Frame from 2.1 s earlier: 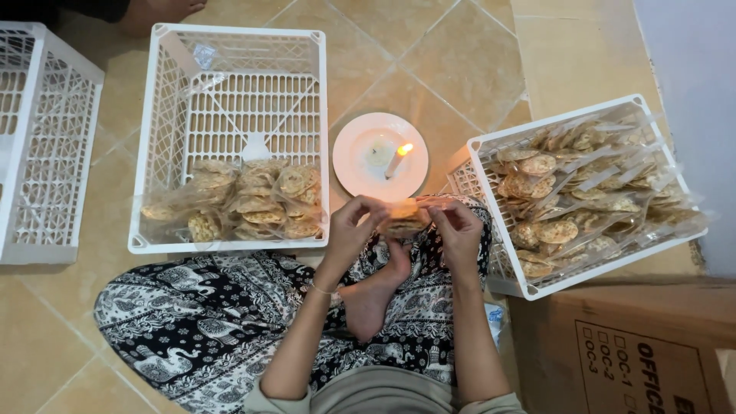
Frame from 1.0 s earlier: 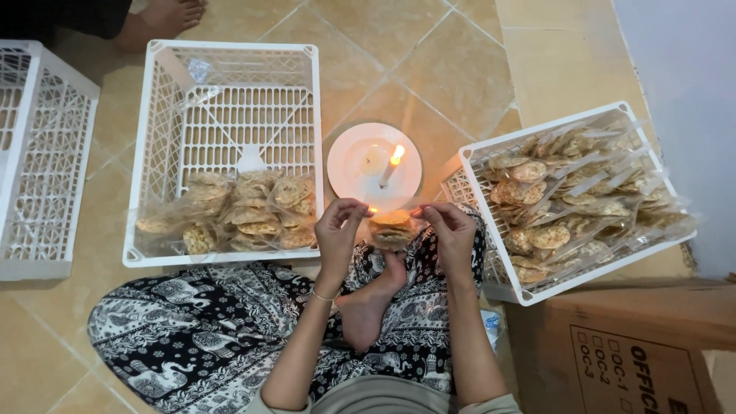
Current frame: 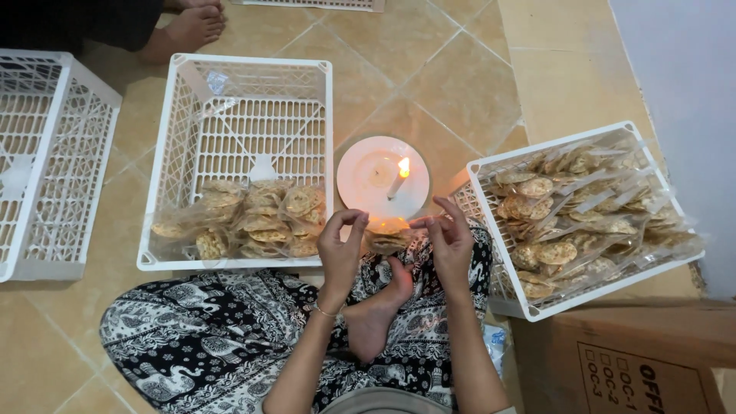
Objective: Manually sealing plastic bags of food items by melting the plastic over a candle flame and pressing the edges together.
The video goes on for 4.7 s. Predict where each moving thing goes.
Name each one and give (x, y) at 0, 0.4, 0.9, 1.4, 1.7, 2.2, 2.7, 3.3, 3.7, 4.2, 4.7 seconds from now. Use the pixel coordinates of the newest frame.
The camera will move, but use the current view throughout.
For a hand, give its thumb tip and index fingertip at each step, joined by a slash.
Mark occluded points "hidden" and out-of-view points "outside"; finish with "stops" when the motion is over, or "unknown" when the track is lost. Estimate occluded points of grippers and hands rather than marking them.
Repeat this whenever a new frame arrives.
clear plastic bag of round crackers: (388, 236) (381, 234) (372, 241) (374, 243) (383, 242) (389, 248) stops
left hand: (364, 215)/(366, 215) (361, 219)/(367, 212) (355, 231)/(360, 225) (355, 236)/(355, 233) (372, 245)/(378, 232) (373, 251)/(382, 244) (388, 244)/(382, 247) stops
right hand: (430, 218)/(434, 198) (418, 221)/(410, 216) (395, 235)/(399, 216) (394, 237)/(395, 233) (390, 238)/(392, 234) (390, 243)/(389, 238) (392, 242)/(389, 235) (395, 237)/(393, 230) (393, 240)/(389, 233) stops

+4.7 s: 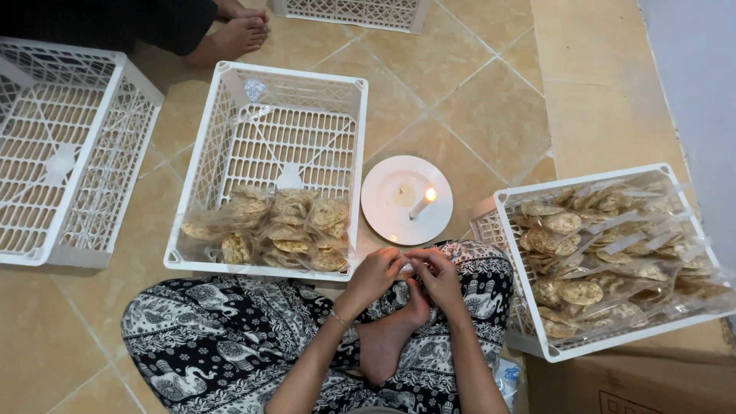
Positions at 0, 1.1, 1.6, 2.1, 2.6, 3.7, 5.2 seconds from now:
left hand: (404, 259)/(402, 268) (401, 252)/(403, 265) (402, 253)/(401, 264) (402, 254)/(400, 268) (398, 252)/(399, 266) (408, 256)/(407, 253) (388, 246)/(391, 250)
right hand: (413, 257)/(406, 249) (402, 267)/(403, 257) (415, 254)/(409, 249) (414, 253)/(411, 246) (407, 263)/(404, 251) (406, 259)/(406, 258) (425, 246)/(418, 245)

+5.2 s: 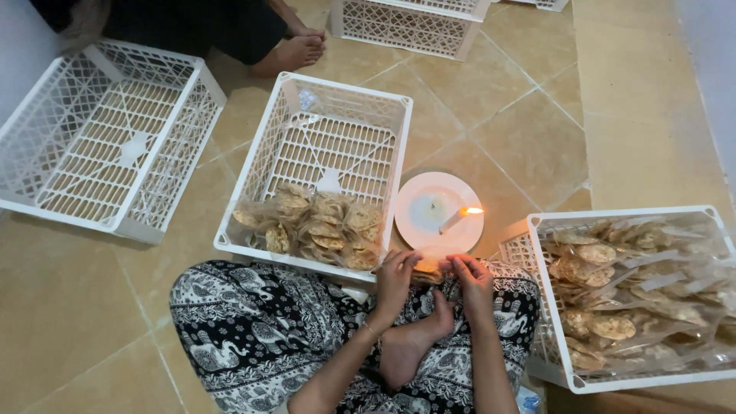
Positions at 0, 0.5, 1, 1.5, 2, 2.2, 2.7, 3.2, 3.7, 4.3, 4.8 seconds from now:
clear plastic bag of round crackers: (428, 270) (427, 272) (454, 280) (466, 280) (456, 279) (455, 277) (456, 278) (454, 287) (469, 288) (459, 285) (456, 283)
left hand: (418, 255)/(421, 259) (410, 250)/(420, 258) (435, 255)/(444, 245) (443, 264)/(450, 248) (434, 261)/(439, 258) (438, 259)/(440, 257) (436, 256)/(439, 249) (439, 263)/(442, 255) (469, 270)/(466, 273) (459, 268)/(461, 276) (465, 265)/(467, 271)
right hand: (454, 259)/(447, 257) (457, 263)/(463, 242) (475, 281)/(483, 260) (485, 281)/(498, 263) (483, 275)/(484, 272) (484, 272)/(484, 268) (488, 270)/(487, 263) (490, 276)/(485, 271) (489, 272)/(484, 267) (471, 287)/(473, 266) (479, 275)/(476, 269)

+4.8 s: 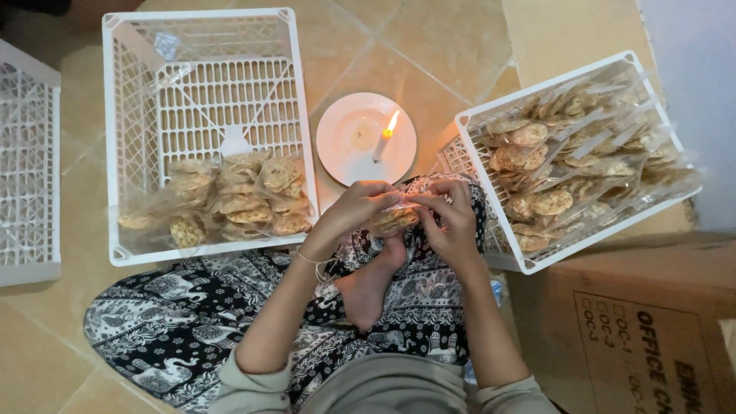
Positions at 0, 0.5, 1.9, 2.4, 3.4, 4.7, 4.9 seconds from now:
clear plastic bag of round crackers: (394, 219) (405, 215) (405, 206) (400, 196) (387, 183) (368, 179) (368, 179)
left hand: (399, 196)/(404, 201) (405, 216)/(407, 199) (391, 187)/(386, 169) (377, 170)/(379, 169) (367, 148)/(367, 151) (337, 147)/(343, 155) (337, 149)/(343, 157)
right hand: (415, 203)/(409, 199) (424, 200)/(417, 199) (435, 183)/(425, 189) (429, 164)/(417, 171) (410, 146)/(402, 152) (387, 140)/(379, 145) (387, 139)/(380, 144)

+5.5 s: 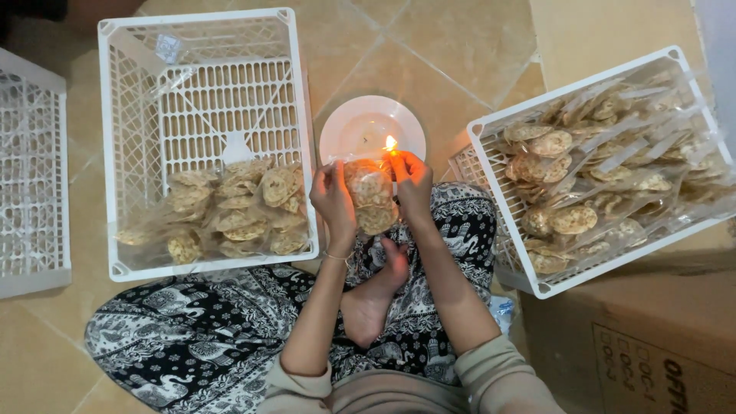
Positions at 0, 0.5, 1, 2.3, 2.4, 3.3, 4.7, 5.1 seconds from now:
clear plastic bag of round crackers: (369, 195) (372, 195) (377, 194) (385, 194) (385, 194) (386, 194) (393, 194) (396, 194)
left hand: (336, 159)/(344, 167) (341, 158)/(348, 166) (341, 156)/(351, 167) (352, 154)/(361, 163) (354, 154)/(362, 163) (354, 153)/(360, 164) (365, 153)/(371, 162) (370, 152)/(375, 163)
right hand: (393, 153)/(385, 158) (397, 153)/(388, 159) (400, 152)/(390, 161) (412, 153)/(400, 158) (411, 152)/(401, 160) (410, 152)/(399, 158) (421, 155)/(417, 156) (425, 155)/(418, 157)

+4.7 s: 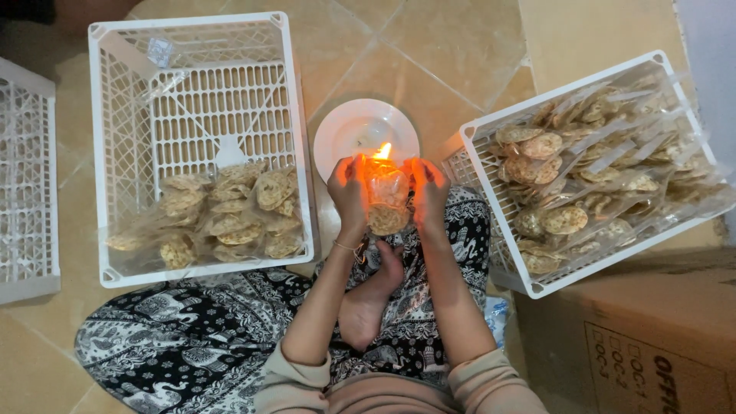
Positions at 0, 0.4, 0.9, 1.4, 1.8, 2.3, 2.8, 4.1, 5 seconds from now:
clear plastic bag of round crackers: (386, 197) (390, 197) (392, 198) (389, 197) (388, 196) (392, 196) (396, 196) (405, 199) (404, 198)
left hand: (359, 157)/(364, 165) (364, 155)/(368, 166) (367, 156)/(373, 163) (362, 155)/(367, 164) (364, 154)/(369, 163) (366, 155)/(372, 162) (370, 156)/(376, 162) (386, 158)/(389, 164) (384, 158)/(387, 166)
right hand: (415, 158)/(411, 159) (418, 158)/(411, 160) (419, 159)/(411, 163) (416, 158)/(406, 162) (416, 159)/(407, 163) (422, 159)/(413, 161) (425, 160)/(415, 163) (439, 164)/(429, 169) (437, 164)/(430, 169)

